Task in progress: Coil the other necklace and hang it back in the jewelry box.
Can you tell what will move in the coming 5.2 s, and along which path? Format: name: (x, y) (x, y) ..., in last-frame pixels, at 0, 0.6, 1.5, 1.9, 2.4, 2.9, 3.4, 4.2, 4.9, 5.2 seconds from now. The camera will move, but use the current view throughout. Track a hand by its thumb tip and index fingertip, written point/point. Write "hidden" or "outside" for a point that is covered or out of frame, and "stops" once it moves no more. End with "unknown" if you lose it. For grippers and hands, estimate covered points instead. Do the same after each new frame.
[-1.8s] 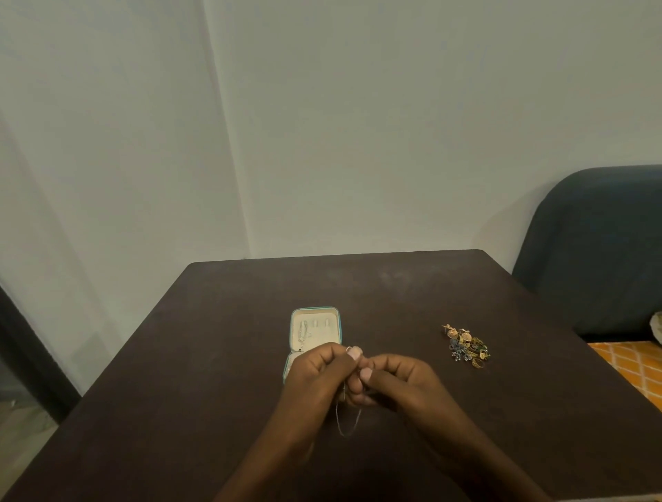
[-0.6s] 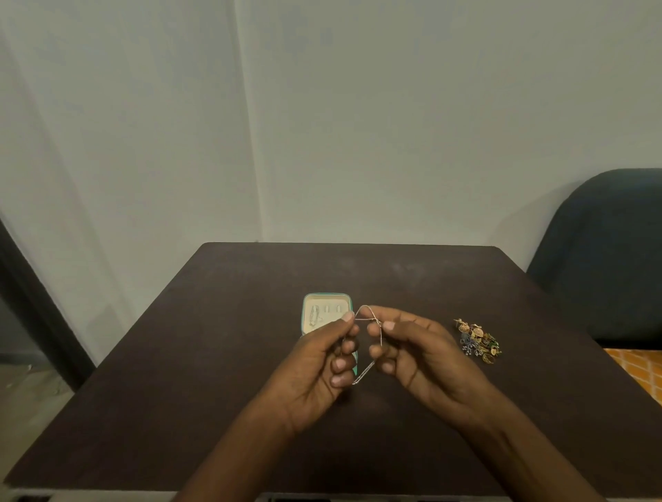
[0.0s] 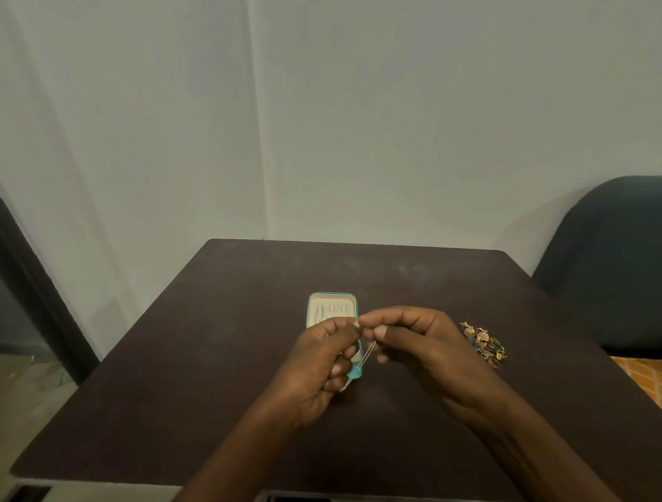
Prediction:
thin silver chain necklace: (364, 350) (355, 358) (350, 312) (341, 296) (337, 298) (333, 309) stops
left hand: (359, 326)/(363, 334) (365, 342)/(364, 344) (328, 317)/(333, 318) (343, 304)/(344, 288) (333, 307)/(334, 296) (323, 322)/(321, 306) (330, 323)/(332, 312) (339, 323)/(331, 308) (333, 322)/(339, 321) (334, 323)/(339, 323)
right hand: (376, 332)/(358, 325) (360, 334)/(352, 323) (348, 293)/(341, 292) (341, 289)/(335, 289) (343, 285)/(340, 286) (337, 294)/(338, 294) (337, 284)/(339, 285) (336, 297)/(336, 293) (334, 303)/(337, 290) (328, 289)/(334, 281)

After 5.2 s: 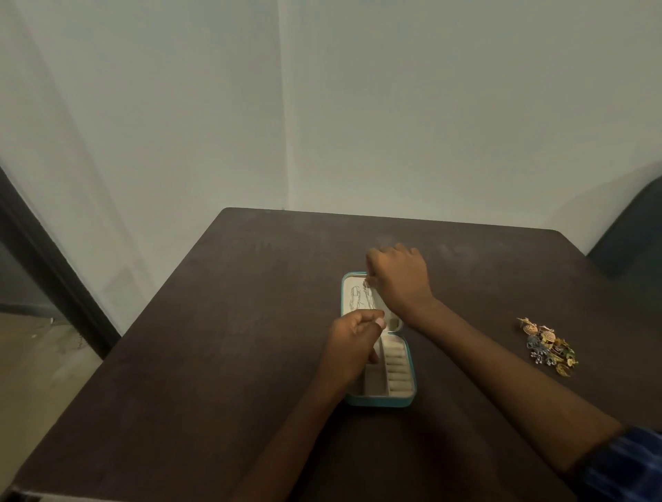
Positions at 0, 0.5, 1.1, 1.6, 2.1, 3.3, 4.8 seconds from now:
left hand: (379, 320)/(384, 318) (377, 321)/(387, 324) (365, 324)/(358, 302) (368, 319)/(348, 289) (364, 323)/(358, 297) (378, 316)/(371, 294) (386, 320)/(374, 293)
right hand: (369, 275)/(376, 266) (367, 271)/(377, 263) (377, 325)/(367, 311) (373, 320)/(374, 324) (391, 303)/(387, 308) (375, 294)/(376, 291) (384, 280)/(387, 281)

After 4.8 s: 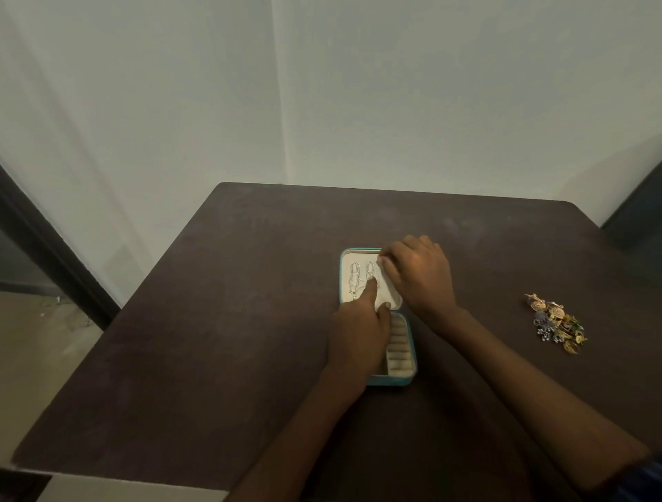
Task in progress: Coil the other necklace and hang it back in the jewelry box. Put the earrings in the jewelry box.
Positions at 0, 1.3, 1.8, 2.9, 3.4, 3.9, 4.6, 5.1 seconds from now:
left hand: (387, 297)/(374, 269) (355, 297)/(361, 284) (355, 300)/(361, 284) (355, 300)/(363, 287) (348, 299)/(358, 288) (482, 308)/(485, 297) (547, 333)/(548, 322) (555, 322)/(535, 319)
right hand: (384, 256)/(387, 257) (396, 307)/(384, 298) (386, 311)/(375, 303) (394, 302)/(384, 294) (420, 317)/(408, 308) (512, 341)/(496, 331) (600, 346)/(592, 324) (591, 342)/(590, 335)

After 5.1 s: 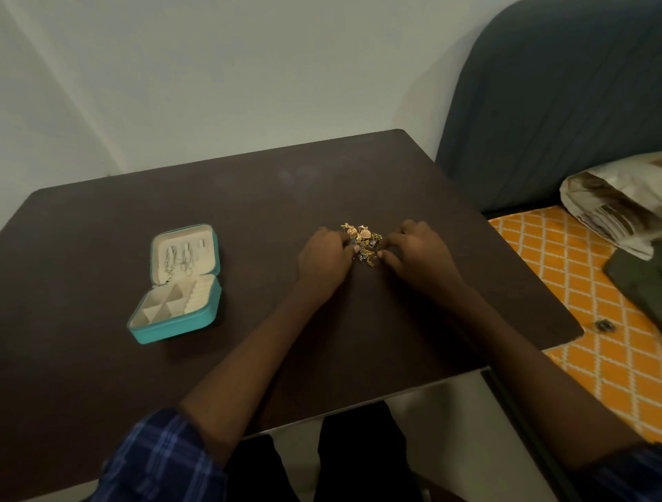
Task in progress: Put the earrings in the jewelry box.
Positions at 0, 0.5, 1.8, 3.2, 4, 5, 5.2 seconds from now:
silver dangling earrings: (358, 249) (359, 252) (354, 235) (327, 249) (326, 239) (138, 200) (115, 200)
left hand: (358, 243)/(349, 245) (345, 248)/(351, 240) (345, 232)/(353, 216) (329, 235)/(330, 230) (323, 215)/(325, 209) (133, 165)/(126, 159) (109, 167)/(105, 162)
right hand: (382, 251)/(386, 245) (376, 246)/(382, 245) (359, 222)/(355, 221) (362, 239)/(366, 243) (326, 200)/(340, 220) (140, 152)/(137, 159) (124, 213)/(115, 203)

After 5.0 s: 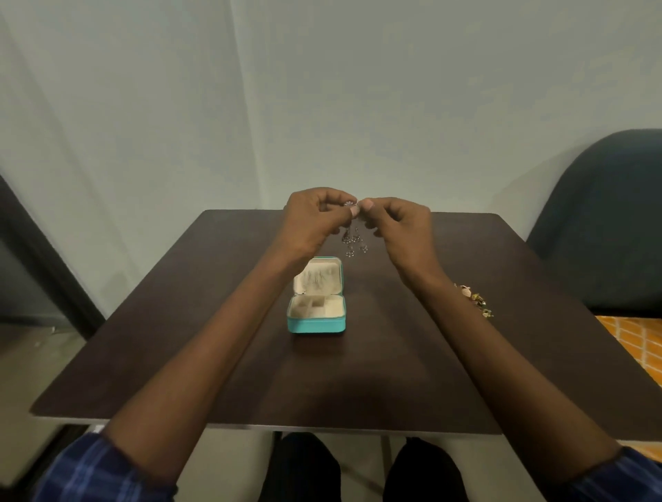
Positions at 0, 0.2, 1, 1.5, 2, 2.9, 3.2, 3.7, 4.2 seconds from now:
silver dangling earrings: (353, 230) (333, 227) (298, 286) (298, 303) (301, 308) (309, 312) (309, 314) (304, 311) (304, 311)
left hand: (358, 209)/(355, 205) (339, 208)/(338, 204) (300, 271)/(298, 269) (299, 288)/(298, 287) (301, 296)/(301, 297) (306, 304)/(309, 308) (302, 307)/(302, 313) (299, 304)/(300, 300) (299, 304)/(300, 300)
right hand: (363, 202)/(357, 206) (332, 236)/(325, 229) (301, 293)/(299, 295) (308, 302)/(300, 299) (319, 296)/(314, 290) (319, 302)/(318, 297) (320, 301)/(318, 298) (321, 302)/(318, 299) (325, 296)/(321, 294)

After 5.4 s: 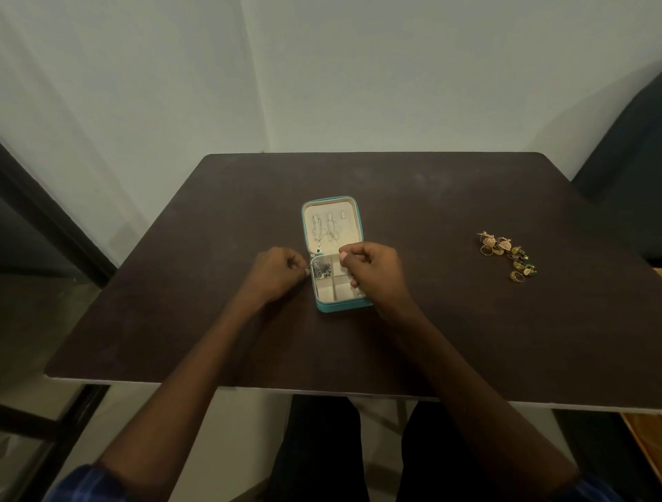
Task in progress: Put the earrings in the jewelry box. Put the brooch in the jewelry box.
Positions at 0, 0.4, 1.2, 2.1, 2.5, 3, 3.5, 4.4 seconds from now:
rose-gold filigree earrings: (496, 242) (496, 242) (496, 242) (496, 242) (495, 239) (503, 234) (509, 221) (455, 175)
left hand: (305, 269)/(305, 271) (310, 263)/(313, 263) (361, 239)/(356, 249) (486, 227)/(472, 230) (484, 236)/(481, 237) (497, 233)/(498, 229) (503, 216)/(507, 209) (447, 170)/(452, 162)
right hand: (345, 253)/(341, 252) (344, 254)/(341, 253) (373, 244)/(368, 241) (529, 233)/(523, 234) (503, 236)/(510, 250) (509, 238)/(506, 237) (512, 222)/(510, 210) (453, 163)/(451, 156)

